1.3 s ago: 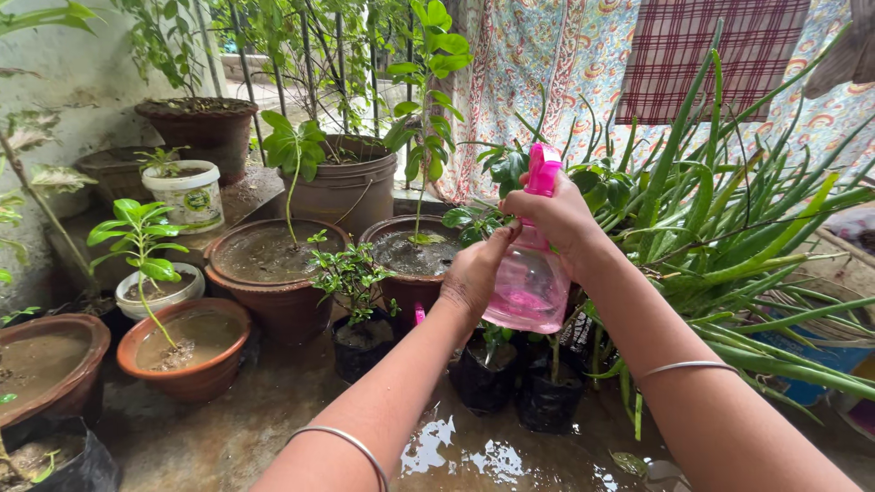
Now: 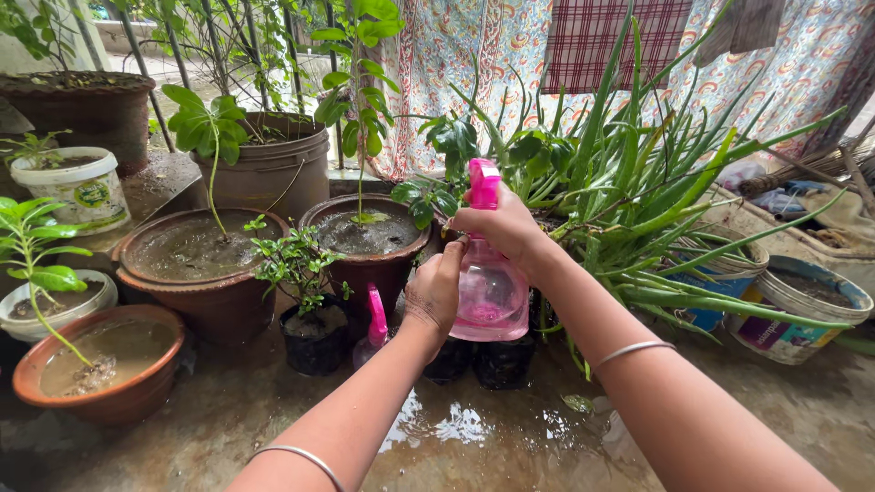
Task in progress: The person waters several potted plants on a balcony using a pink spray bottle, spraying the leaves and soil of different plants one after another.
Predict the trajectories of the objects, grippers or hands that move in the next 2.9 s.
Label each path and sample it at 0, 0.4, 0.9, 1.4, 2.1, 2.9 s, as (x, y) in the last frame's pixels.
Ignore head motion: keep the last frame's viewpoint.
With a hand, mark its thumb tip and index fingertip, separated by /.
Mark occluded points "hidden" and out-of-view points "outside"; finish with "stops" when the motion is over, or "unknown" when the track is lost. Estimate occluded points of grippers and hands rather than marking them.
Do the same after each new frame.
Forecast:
pink translucent spray bottle: (487, 271) (484, 266) (531, 252) (571, 246) (584, 234) (639, 259)
left hand: (457, 237)/(466, 264) (459, 229)/(459, 264) (511, 216)/(506, 261) (552, 208)/(543, 249) (567, 189)/(569, 227) (622, 213)/(606, 249)
right hand: (453, 221)/(467, 197) (453, 217)/(460, 201) (498, 203)/(502, 186) (542, 193)/(545, 173) (555, 176)/(559, 159) (611, 210)/(599, 186)

